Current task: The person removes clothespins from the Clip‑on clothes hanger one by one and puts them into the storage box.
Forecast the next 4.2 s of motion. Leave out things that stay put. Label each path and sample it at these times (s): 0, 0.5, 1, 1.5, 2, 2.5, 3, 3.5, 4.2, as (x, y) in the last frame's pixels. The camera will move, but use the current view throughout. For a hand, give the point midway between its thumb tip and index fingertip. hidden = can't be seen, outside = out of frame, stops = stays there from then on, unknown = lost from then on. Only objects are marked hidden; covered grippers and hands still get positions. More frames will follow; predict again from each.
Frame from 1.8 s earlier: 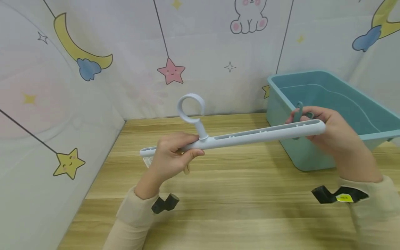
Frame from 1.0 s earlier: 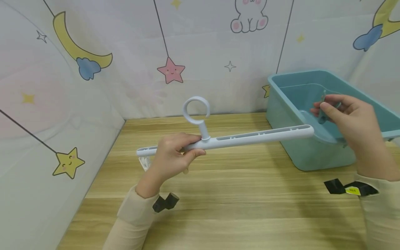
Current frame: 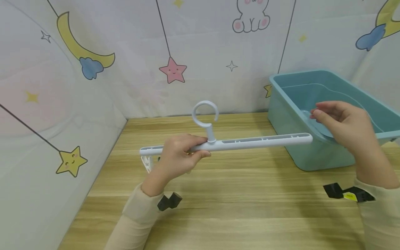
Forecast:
white clip-on clothes hanger: (212, 146) (214, 146) (214, 147) (216, 149) (219, 150) (221, 152) (223, 154) (225, 155) (228, 154)
white clothespin: (147, 163) (148, 164) (148, 164) (149, 165) (150, 165) (151, 166) (153, 165) (155, 166) (159, 163)
teal clothespin: hidden hidden hidden (162, 161) (163, 161) (164, 163) (167, 164) (169, 165) hidden
left hand: (207, 148) (208, 149) (209, 149) (211, 150) (213, 152) (215, 154) (217, 155) (220, 157) (218, 154)
right hand: (309, 110) (301, 109) (279, 120) (251, 134) (228, 145) (220, 150) (217, 157) (219, 159) (222, 156)

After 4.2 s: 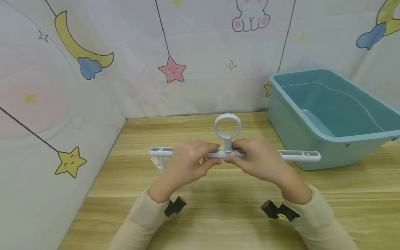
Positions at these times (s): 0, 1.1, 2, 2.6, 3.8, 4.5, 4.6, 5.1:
white clip-on clothes hanger: (228, 154) (263, 140) (273, 137) (273, 137) (270, 139) (273, 139) (273, 139) (276, 138)
white clothespin: (158, 163) (187, 144) (192, 139) (191, 140) (186, 141) (184, 139) (184, 138) (186, 135)
teal clothespin: hidden (205, 148) (212, 145) (210, 146) (209, 149) (210, 147) (210, 147) (213, 145)
beige clothespin: hidden (231, 152) (239, 148) (238, 149) (237, 152) (238, 151) (238, 150) (241, 149)
left hand: (217, 154) (181, 130) (185, 127) (192, 138) (191, 138) (191, 135) (191, 134) (195, 131)
right hand: (222, 156) (255, 144) (266, 140) (265, 141) (264, 143) (265, 143) stops

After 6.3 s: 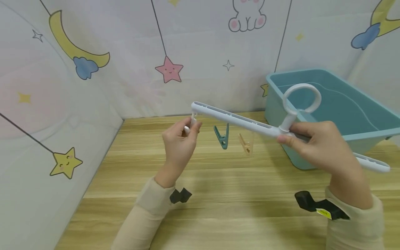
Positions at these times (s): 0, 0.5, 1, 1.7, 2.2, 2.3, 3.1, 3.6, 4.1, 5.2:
white clip-on clothes hanger: (283, 133) (310, 130) (336, 129) (359, 138) (363, 141) (363, 141) (356, 140) (346, 131) (336, 123) (305, 126)
white clothespin: (190, 124) (209, 118) (237, 108) (291, 99) (310, 98) (314, 97) hidden hidden hidden hidden
teal clothespin: (223, 138) (243, 130) (259, 130) (272, 143) (275, 150) (274, 150) (271, 149) (266, 140) (261, 131) (246, 133)
beige clothespin: (247, 145) (268, 138) (287, 140) (305, 153) (308, 156) (308, 156) (304, 155) (296, 146) (290, 138) (269, 138)
left hand: (196, 124) (215, 118) (246, 109) (295, 103) (315, 101) (318, 100) (312, 101) (287, 94) (262, 102) (247, 129)
right hand: (275, 139) (301, 133) (327, 131) (349, 138) (353, 141) (352, 141) (345, 139) (336, 133) (328, 125) (297, 128)

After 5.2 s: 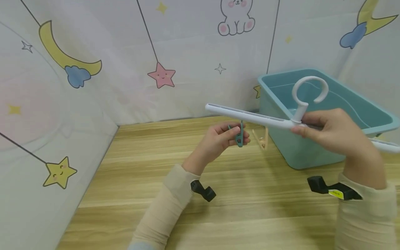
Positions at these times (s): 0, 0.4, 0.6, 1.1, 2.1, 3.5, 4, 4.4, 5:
white clip-on clothes hanger: (296, 126) (293, 129) (294, 129) (295, 130) (295, 130) (297, 128) (299, 126) (308, 124) (330, 120)
teal clothespin: (238, 135) (237, 138) (238, 139) (235, 137) (232, 130) (238, 123) (237, 121) (240, 120) (257, 113)
beige clothespin: (261, 140) (260, 143) (261, 143) (261, 144) (262, 143) (259, 139) (262, 137) (270, 133) (285, 130)
left hand: (238, 130) (240, 134) (240, 134) (240, 132) (239, 130) (234, 119) (237, 120) (242, 118) (263, 111)
right hand: (288, 129) (287, 132) (287, 133) (287, 134) (288, 135) (290, 134) (293, 132) (303, 130) (321, 123)

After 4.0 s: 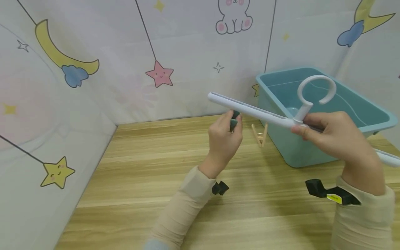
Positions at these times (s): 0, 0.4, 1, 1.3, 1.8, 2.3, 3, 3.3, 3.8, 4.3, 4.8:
white clip-on clothes hanger: (297, 124) (306, 122) (327, 118) (333, 118) (339, 118) (343, 121) (338, 123) (336, 125) (330, 124) (323, 121) (311, 122)
teal clothespin: (234, 120) (238, 119) (255, 112) (262, 107) (286, 93) (302, 97) hidden hidden hidden hidden hidden
beige clothespin: (260, 136) (267, 132) (283, 128) (287, 129) (291, 130) (294, 133) (293, 135) (291, 136) (286, 135) (281, 132) (272, 133)
left hand: (234, 119) (240, 117) (261, 110) (269, 108) (287, 96) (306, 99) (307, 100) (303, 100) (287, 101) (272, 110) (261, 121)
right hand: (290, 130) (300, 128) (318, 122) (324, 121) (330, 123) (334, 126) (331, 129) (327, 129) (321, 127) (316, 126) (304, 126)

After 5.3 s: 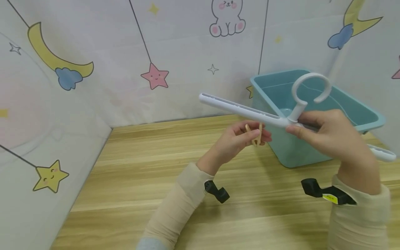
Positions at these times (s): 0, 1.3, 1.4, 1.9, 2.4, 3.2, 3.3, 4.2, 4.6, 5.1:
white clip-on clothes hanger: (291, 124) (288, 127) (288, 127) (289, 125) (290, 124) (288, 122) (288, 122) (308, 115) (316, 113) (322, 112)
beige clothespin: (255, 135) (248, 136) (248, 135) (247, 129) (251, 128) (255, 126) (254, 125) (262, 116) (269, 114) (277, 105)
left hand: (258, 131) (255, 132) (255, 132) (256, 129) (256, 125) (254, 121) (254, 121) (263, 118) (272, 114) (275, 111)
right hand: (283, 128) (281, 132) (281, 132) (281, 130) (281, 128) (282, 128) (282, 127) (300, 118) (308, 116) (315, 116)

